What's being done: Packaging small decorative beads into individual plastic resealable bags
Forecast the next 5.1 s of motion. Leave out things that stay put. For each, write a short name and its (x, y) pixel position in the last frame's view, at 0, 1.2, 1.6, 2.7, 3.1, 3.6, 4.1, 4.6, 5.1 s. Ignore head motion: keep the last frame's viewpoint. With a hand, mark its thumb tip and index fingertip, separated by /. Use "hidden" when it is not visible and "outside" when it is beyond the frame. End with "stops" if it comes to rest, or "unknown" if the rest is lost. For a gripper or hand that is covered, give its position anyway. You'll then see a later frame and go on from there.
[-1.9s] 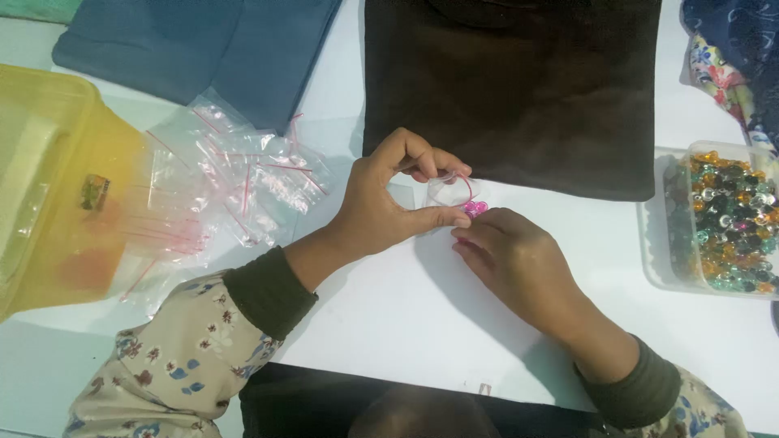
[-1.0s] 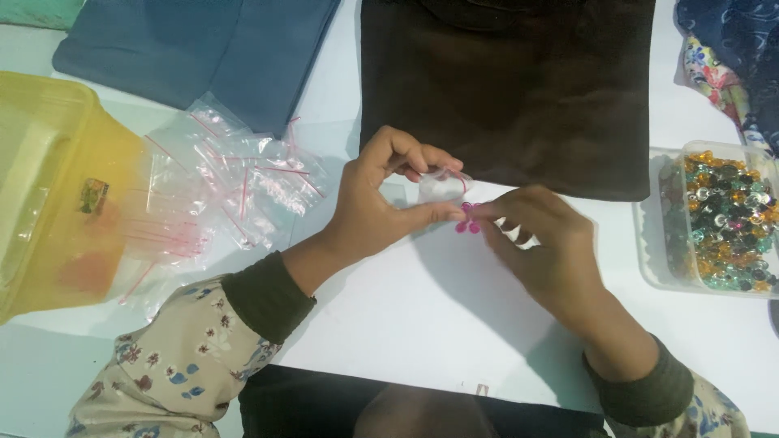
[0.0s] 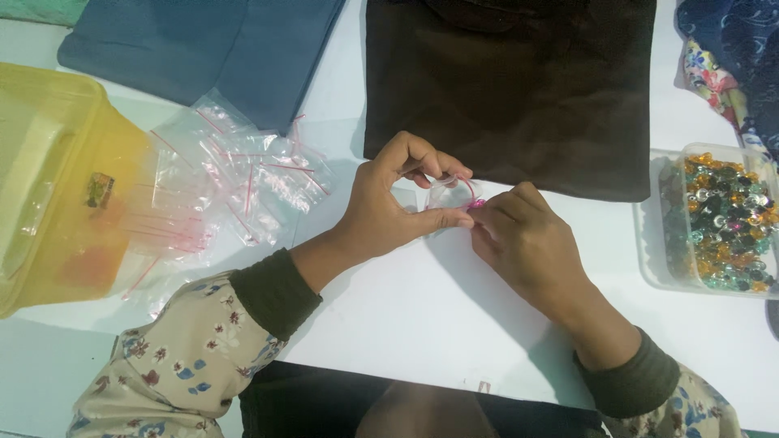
small clear zip bag with pink beads: (452, 195) (456, 195) (470, 220) (466, 209) (463, 203) (462, 202) (467, 208) (462, 200) (469, 213)
pink beads: (476, 204) (480, 208) (483, 217) (477, 206) (477, 206) (477, 206) (477, 206) (474, 208) (514, 202)
left hand: (472, 221)/(434, 175) (475, 222)/(433, 175) (491, 253)/(459, 195) (486, 239)/(451, 185) (481, 228)/(439, 178) (480, 230)/(442, 180) (488, 241)/(454, 183) (482, 226)/(441, 171) (487, 243)/(456, 178)
right hand: (476, 225)/(477, 219) (490, 233)/(483, 229) (497, 218)/(501, 207) (507, 208)/(514, 206) (510, 198)/(498, 185) (496, 209)/(492, 201) (507, 205)/(511, 190) (470, 222)/(486, 206) (512, 200)/(518, 196)

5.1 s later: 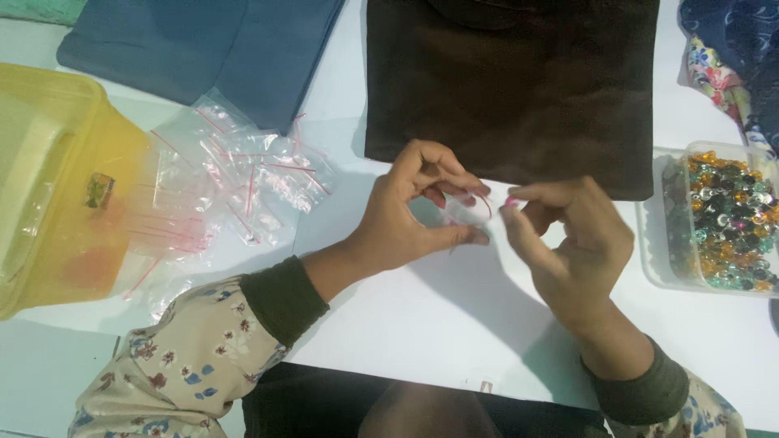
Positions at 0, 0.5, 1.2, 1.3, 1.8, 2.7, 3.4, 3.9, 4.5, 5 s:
small clear zip bag with pink beads: (466, 214) (456, 197) (465, 225) (465, 227) (468, 211) (390, 220) outside outside (48, 271) (63, 271)
small clear zip bag with pink beads: (91, 265) (91, 265) (91, 265) (91, 265) (91, 265) (91, 265) (91, 265) (91, 265) (104, 218) (108, 220)
pink beads: (510, 203) (487, 225) (457, 254) (459, 254) (431, 252) (370, 246) outside outside (53, 278) (68, 276)
left hand: (485, 244)/(453, 179) (476, 221)/(438, 166) (481, 245)/(463, 171) (485, 248)/(467, 173) (482, 241)/(486, 182) (391, 182)/(399, 191) outside outside (30, 277)/(54, 284) (50, 286)/(58, 293)
right hand: (510, 200)/(516, 196) (480, 207)/(476, 193) (512, 203)/(512, 201) (484, 223)/(490, 202) (497, 223)/(491, 214) (414, 180)/(415, 174) outside (67, 267)/(47, 258) (101, 219)/(105, 199) (108, 244)/(90, 192)

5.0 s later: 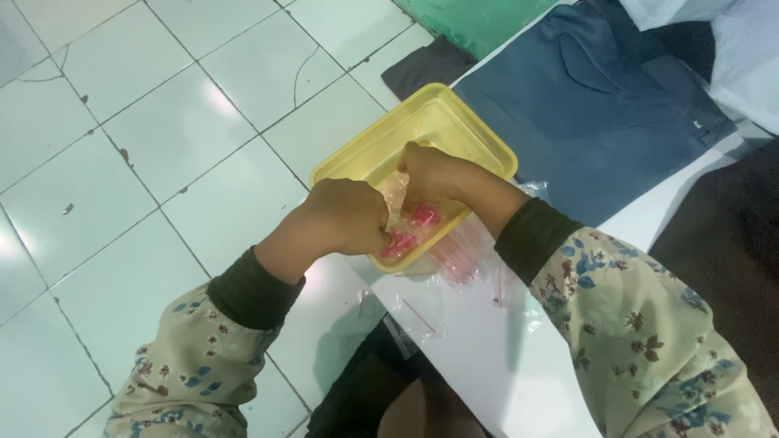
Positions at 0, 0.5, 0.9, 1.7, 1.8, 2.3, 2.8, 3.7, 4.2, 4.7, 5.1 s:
small clear zip bag with pink beads: (422, 213) (423, 174) (396, 200) (401, 238) (403, 239) hidden hidden hidden hidden hidden hidden
left hand: (379, 240)/(368, 240) (379, 224)/(372, 222) (355, 165)/(356, 162) (373, 180)/(374, 172) (374, 180)/(377, 171) (482, 234)/(494, 216) outside outside outside outside outside
right hand: (409, 227)/(411, 177) (422, 160)/(421, 152) (396, 199)/(379, 182) (384, 240)/(381, 195) (378, 237)/(380, 188) (484, 223)/(498, 211) outside outside outside outside outside

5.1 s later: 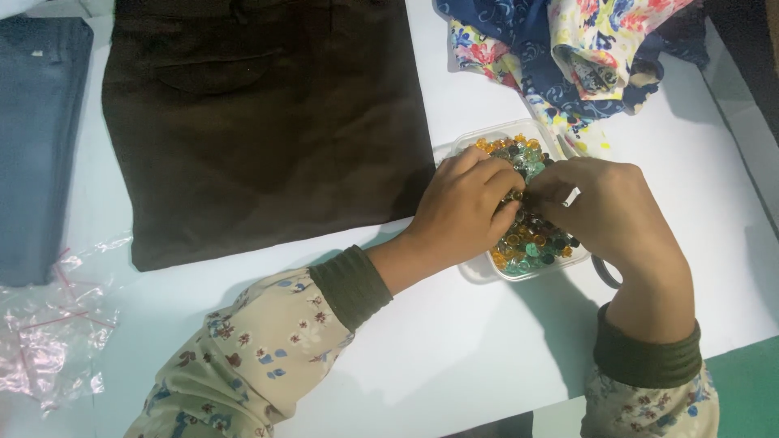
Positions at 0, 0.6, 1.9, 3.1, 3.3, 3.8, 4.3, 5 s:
amber beads: hidden (517, 191) (325, 322) (488, 184) (462, 204) (395, 255) (326, 308) (321, 297)
left hand: (514, 201)/(518, 191) (504, 198)/(508, 183) (355, 303)/(358, 271) (469, 189)/(476, 163) (473, 188)/(476, 162) (480, 183)/(477, 156) (334, 316)/(321, 306) (313, 312)/(299, 306)
right hand: (551, 211)/(531, 195) (520, 201)/(521, 185) (377, 271)/(377, 271) (498, 187)/(477, 180) (494, 189)/(478, 181) (502, 181)/(491, 172) (340, 327)/(337, 323) (318, 315)/(310, 315)

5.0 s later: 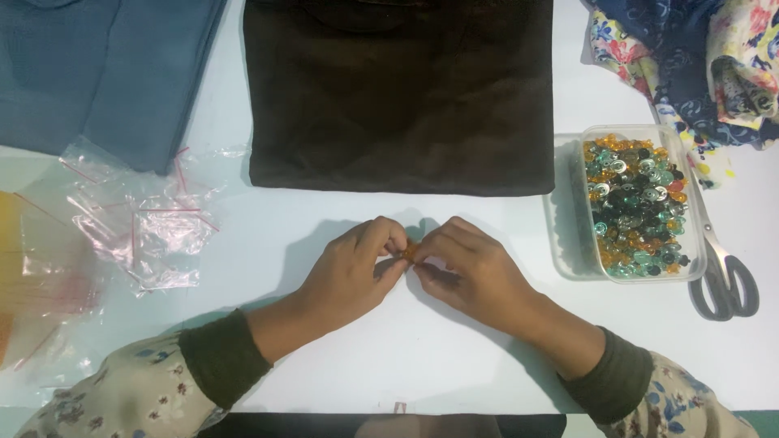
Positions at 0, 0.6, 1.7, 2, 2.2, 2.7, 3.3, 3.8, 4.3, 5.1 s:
left hand: (404, 261)/(401, 250) (475, 237)/(479, 234) (602, 183)/(587, 176) (568, 167)/(556, 169) (455, 202)/(451, 210) (382, 272)/(382, 272) (398, 268)/(391, 261) (470, 253)/(473, 242) (602, 211)/(615, 207) (595, 214)/(593, 220)
right hand: (416, 263)/(412, 260) (506, 218)/(513, 195) (636, 179)/(611, 167) (627, 146)/(634, 155) (557, 178)/(558, 187) (415, 272)/(398, 267) (415, 266)/(400, 259) (506, 217)/(517, 219) (662, 244)/(656, 228) (643, 245)/(632, 244)

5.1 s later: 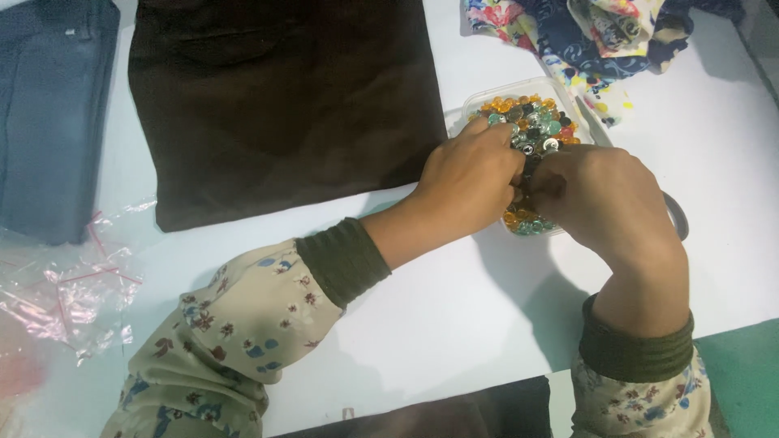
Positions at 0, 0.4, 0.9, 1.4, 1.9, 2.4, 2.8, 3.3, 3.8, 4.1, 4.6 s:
empty clear zip bag with red seal: hidden hidden hidden hidden hidden hidden hidden outside outside outside (68, 297)
left hand: (501, 181)/(501, 188) (510, 185)/(505, 184) (511, 180)/(508, 178) (334, 289)/(336, 288) (327, 301)/(313, 294) (259, 357)/(239, 340) outside outside (30, 428)/outside (12, 426)/outside (100, 285)/(123, 255)
right hand: (550, 200)/(541, 202) (543, 200)/(540, 198) (551, 203)/(546, 189) (365, 286)/(360, 285) (345, 290)/(336, 282) (308, 301)/(312, 292) outside outside (30, 409)/(30, 409) (41, 366)/(17, 372) (204, 281)/(211, 275)

